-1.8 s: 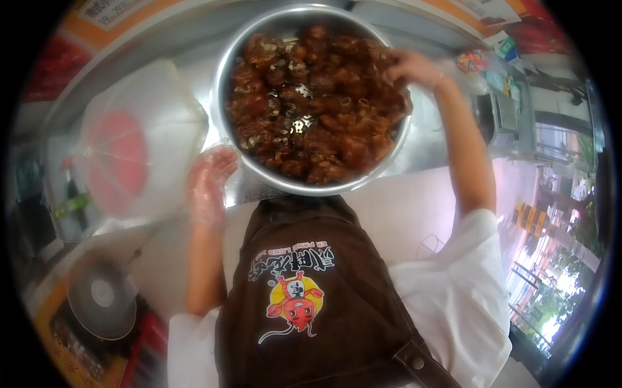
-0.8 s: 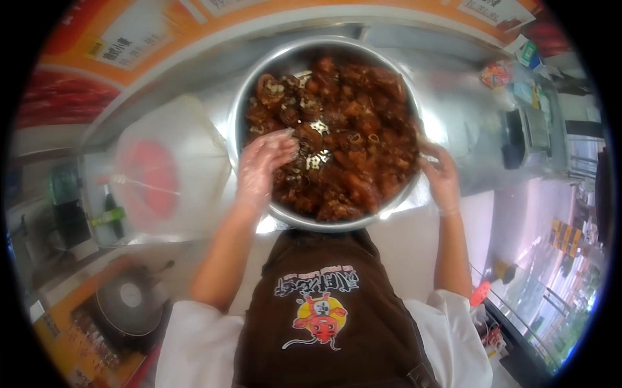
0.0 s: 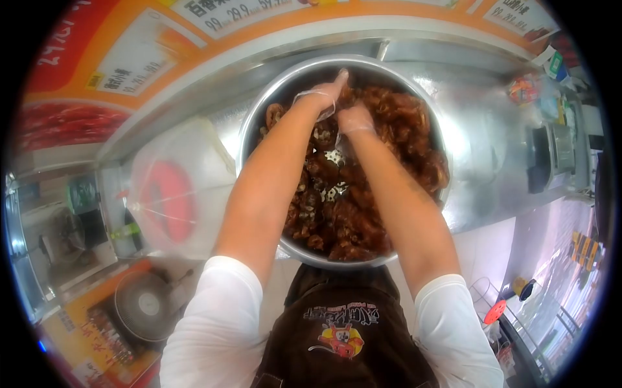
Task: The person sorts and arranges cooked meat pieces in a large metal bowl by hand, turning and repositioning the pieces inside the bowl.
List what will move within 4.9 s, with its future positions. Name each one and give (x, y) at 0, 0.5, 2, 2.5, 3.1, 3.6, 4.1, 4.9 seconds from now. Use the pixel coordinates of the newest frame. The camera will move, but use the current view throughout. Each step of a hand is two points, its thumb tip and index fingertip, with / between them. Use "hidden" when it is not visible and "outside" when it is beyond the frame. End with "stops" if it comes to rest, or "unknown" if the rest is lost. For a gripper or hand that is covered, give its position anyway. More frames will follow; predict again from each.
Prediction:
left hand: (346, 73)/(332, 88) (358, 93)/(341, 95) (295, 123)/(324, 126) (316, 183)/(321, 177) (327, 177)/(329, 160) (315, 188)/(316, 179) (313, 189)/(313, 180) (312, 190)/(310, 183)
right hand: (344, 114)/(353, 106) (345, 111)/(349, 108) (316, 155)/(338, 114) (341, 152)/(350, 135) (360, 156)/(394, 139) (328, 164)/(343, 141) (332, 159)/(339, 140) (330, 166)/(335, 144)

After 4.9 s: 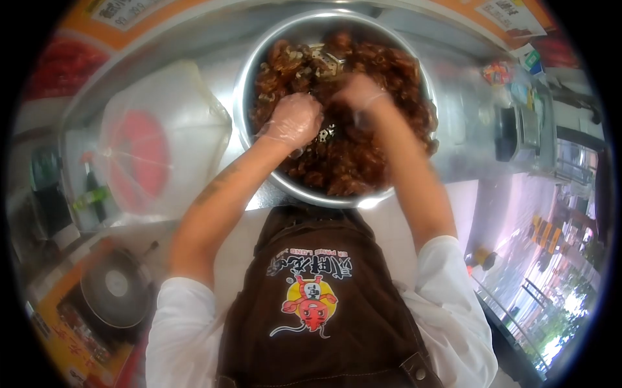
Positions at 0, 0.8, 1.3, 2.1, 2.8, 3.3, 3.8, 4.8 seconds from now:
left hand: (318, 119)/(315, 114) (311, 132)/(310, 127) (288, 166)/(288, 158) (304, 162)/(304, 153) (295, 175)/(296, 165) (302, 168)/(303, 157) (302, 172)/(301, 162) (294, 182)/(295, 170)
right hand: (335, 100)/(337, 84) (346, 95)/(341, 80) (363, 93)/(342, 82) (358, 101)/(343, 87) (363, 96)/(339, 87) (347, 55)/(349, 48) (327, 43)/(340, 35) (339, 47)/(336, 31)

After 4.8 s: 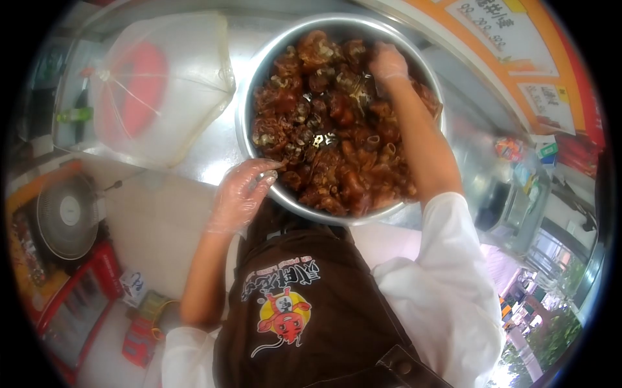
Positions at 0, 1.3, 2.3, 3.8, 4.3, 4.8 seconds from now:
left hand: (271, 179)/(277, 167) (280, 175)/(286, 163) (254, 172)/(262, 160) (249, 169)/(255, 159) (238, 167)/(245, 156) (246, 161)/(251, 151)
right hand: (372, 61)/(377, 46) (373, 70)/(379, 68) (393, 67)/(394, 57) (388, 112)/(383, 96) (384, 105)/(384, 99) (388, 109)/(385, 93)

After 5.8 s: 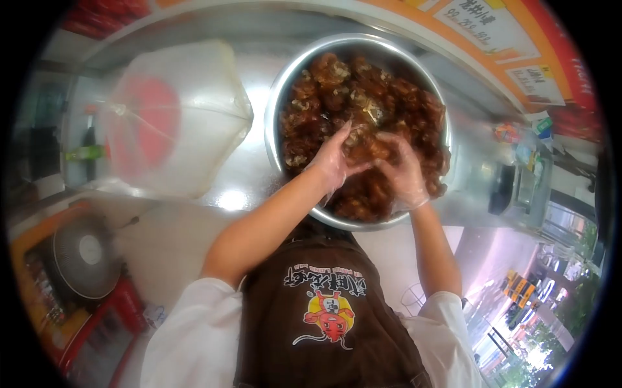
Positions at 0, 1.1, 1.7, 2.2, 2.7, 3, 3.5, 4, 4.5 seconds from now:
large braised pork trotter: (365, 146) (374, 71) (362, 72) (362, 71) (357, 69) (354, 68) (357, 64) stops
left hand: (347, 121)/(363, 129) (273, 65)/(265, 75) (269, 130)/(273, 126) (275, 139)/(278, 136) (281, 144)/(286, 138) (265, 154)/(271, 147) (264, 154)/(271, 148) (284, 157)/(292, 148) (274, 162)/(279, 157)
right hand: (379, 161)/(383, 138) (384, 89)/(375, 72) (376, 90)/(372, 62) (380, 93)/(379, 60) (366, 74)/(349, 46) (370, 72)/(346, 47) (448, 81)/(441, 69) (397, 89)/(397, 81) (394, 89)/(393, 80)

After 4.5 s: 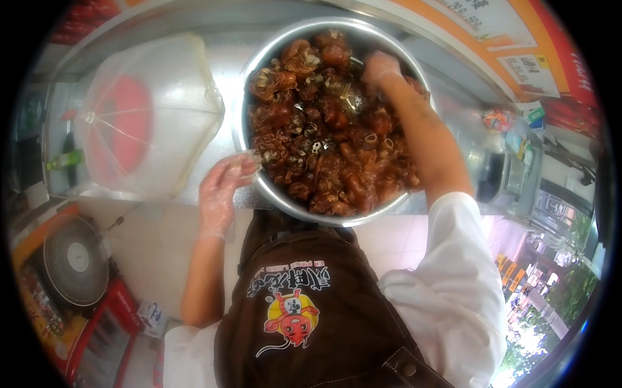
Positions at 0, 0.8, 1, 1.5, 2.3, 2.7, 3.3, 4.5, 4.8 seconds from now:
glossy braised pork piece: (367, 78) (360, 79) (359, 79) (371, 86) (308, 101) (320, 100) stops
braised pork piece with garlic bits: hidden hidden hidden hidden hidden hidden (391, 80) (274, 88) (279, 126)
dark braised pork trotter: hidden hidden hidden hidden hidden hidden (411, 89) (433, 91) (422, 88)
left hand: (238, 164)/(244, 156) (237, 163)/(246, 154) (238, 163)/(246, 155) (243, 164)/(251, 154) (237, 170)/(244, 161) (248, 163)/(255, 152) (399, 89)/(394, 68) (274, 92)/(264, 70) (285, 136)/(284, 109)
right hand: (373, 75)/(373, 66) (368, 89)/(361, 70) (370, 95)/(356, 75) (376, 99)/(364, 77) (319, 117)/(306, 87) (345, 105)/(338, 76) (411, 93)/(416, 79) (427, 98)/(432, 78) (413, 95)/(416, 76)

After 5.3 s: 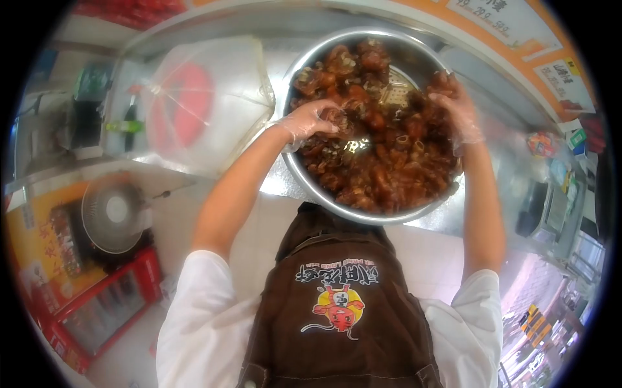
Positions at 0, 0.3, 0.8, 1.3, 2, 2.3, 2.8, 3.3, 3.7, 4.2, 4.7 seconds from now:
dark braised pork trotter: (441, 87) (441, 88) (436, 83) (422, 72) (434, 72) (423, 97) (419, 102) (431, 87) (417, 96) (415, 96) (420, 85)
left hand: (336, 131)/(339, 114) (322, 128)/(327, 114) (336, 140)/(351, 132) (325, 131)/(348, 119) (299, 147)/(309, 131) (318, 144)/(328, 130) (302, 153)/(312, 142) (304, 153)/(311, 142) (310, 158)/(321, 147) (301, 164)/(310, 154) (309, 160)/(315, 153)
right hand: (431, 96)/(436, 78) (436, 89)/(436, 76) (434, 72)/(431, 72) (412, 72)/(419, 70) (424, 75)/(428, 64) (421, 104)/(423, 91) (420, 102)/(425, 98) (428, 94)/(426, 83) (414, 104)/(421, 92) (410, 110)/(416, 93) (415, 88)/(430, 78)

